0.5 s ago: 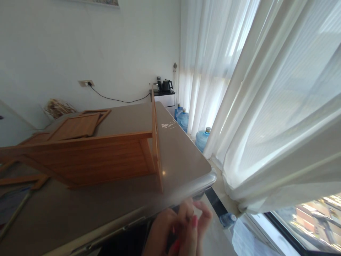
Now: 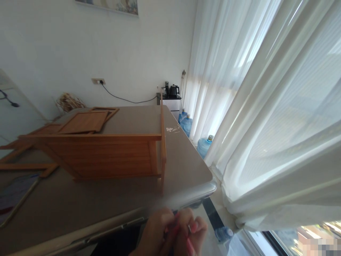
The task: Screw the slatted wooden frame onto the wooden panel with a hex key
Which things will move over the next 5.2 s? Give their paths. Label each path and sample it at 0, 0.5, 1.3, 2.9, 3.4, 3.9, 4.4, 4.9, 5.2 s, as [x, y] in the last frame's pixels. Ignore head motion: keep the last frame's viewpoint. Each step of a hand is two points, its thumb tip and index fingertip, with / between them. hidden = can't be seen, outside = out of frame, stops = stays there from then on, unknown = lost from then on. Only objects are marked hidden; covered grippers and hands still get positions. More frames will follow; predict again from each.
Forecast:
slatted wooden frame: [163, 137] [163, 137] [163, 137] [165, 136] [164, 140] [162, 144] [160, 149] [155, 156] [154, 157]
solid wooden panel: [104, 156] [104, 156] [104, 156] [115, 163] [106, 159] [95, 154] [83, 148] [77, 148] [79, 148]
small metal hex key: hidden [187, 235] hidden hidden hidden hidden [157, 196] [151, 204] [151, 203]
left hand: [175, 233]/[175, 230] [171, 237]/[170, 238] [168, 221]/[162, 236] [164, 132]/[162, 136] unknown

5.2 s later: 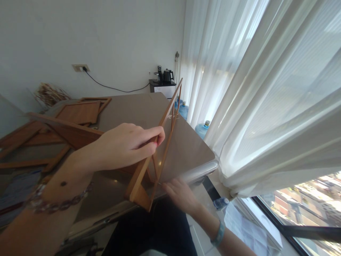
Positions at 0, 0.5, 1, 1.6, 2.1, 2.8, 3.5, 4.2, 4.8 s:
slatted wooden frame: [164, 140] [163, 141] [161, 140] [159, 141] stops
solid wooden panel: [83, 137] [90, 136] [97, 128] stops
right hand: [166, 190]/[161, 187] [166, 186]/[164, 191] [161, 183]/[161, 187] [166, 187]/[162, 186] [161, 187]/[161, 192] [159, 190]/[162, 191] [163, 196]/[164, 188] [169, 180]/[163, 194] [165, 191]/[167, 194]

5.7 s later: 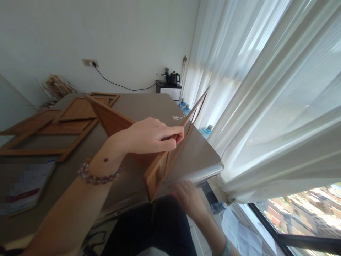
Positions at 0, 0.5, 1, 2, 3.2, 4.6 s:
right hand: [173, 192]/[174, 195] [178, 181]/[169, 196] [175, 186]/[174, 198] [173, 189]/[173, 195] [176, 183]/[174, 195] [173, 184]/[170, 198]

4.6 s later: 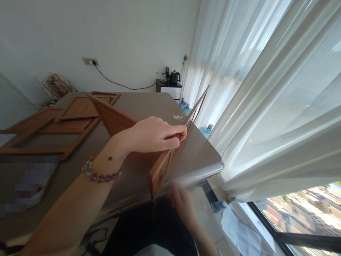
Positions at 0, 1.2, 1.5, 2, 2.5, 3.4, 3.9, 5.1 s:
solid wooden panel: [121, 124] [120, 124] [120, 124] [120, 124] [114, 120] [123, 121] [126, 120] [121, 126]
left hand: [175, 138]/[174, 142] [159, 124]/[151, 135] [160, 121]/[151, 136] [161, 122]/[150, 136] [177, 143]/[154, 136] [170, 138]/[182, 134] [167, 138]/[176, 140] [169, 137]/[178, 138]
right hand: [175, 183]/[171, 197] [172, 184]/[172, 196] [172, 182]/[168, 199] [174, 181]/[169, 190] [173, 182]/[169, 188] [171, 180]/[167, 188] [170, 183]/[164, 191] [177, 179]/[170, 192]

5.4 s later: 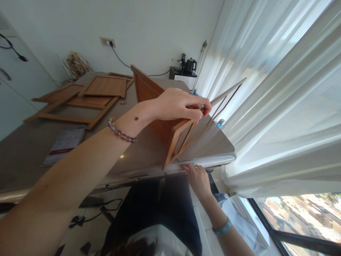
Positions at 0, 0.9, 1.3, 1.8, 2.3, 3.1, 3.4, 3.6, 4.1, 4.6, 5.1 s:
right hand: [183, 167]/[188, 172] [187, 161]/[181, 173] [186, 162]/[183, 173] [188, 161]/[179, 174] [182, 163]/[182, 175] [180, 166]/[184, 173] [188, 158]/[180, 172] [184, 158]/[179, 171] [183, 165]/[186, 173] [186, 161]/[182, 174] [184, 164]/[184, 174]

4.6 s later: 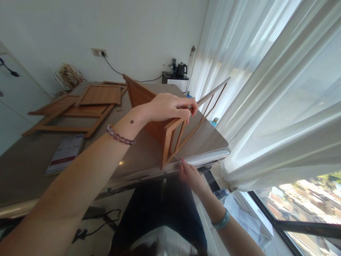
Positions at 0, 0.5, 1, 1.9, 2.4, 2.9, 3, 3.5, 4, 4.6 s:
right hand: [184, 158]/[181, 172] [182, 161]/[183, 171] [183, 163]/[189, 171] [182, 158]/[178, 171] [185, 161]/[179, 168] [185, 158]/[183, 171] [184, 158]/[183, 171] [182, 164]/[184, 171] [182, 159]/[181, 172] [183, 158]/[181, 169]

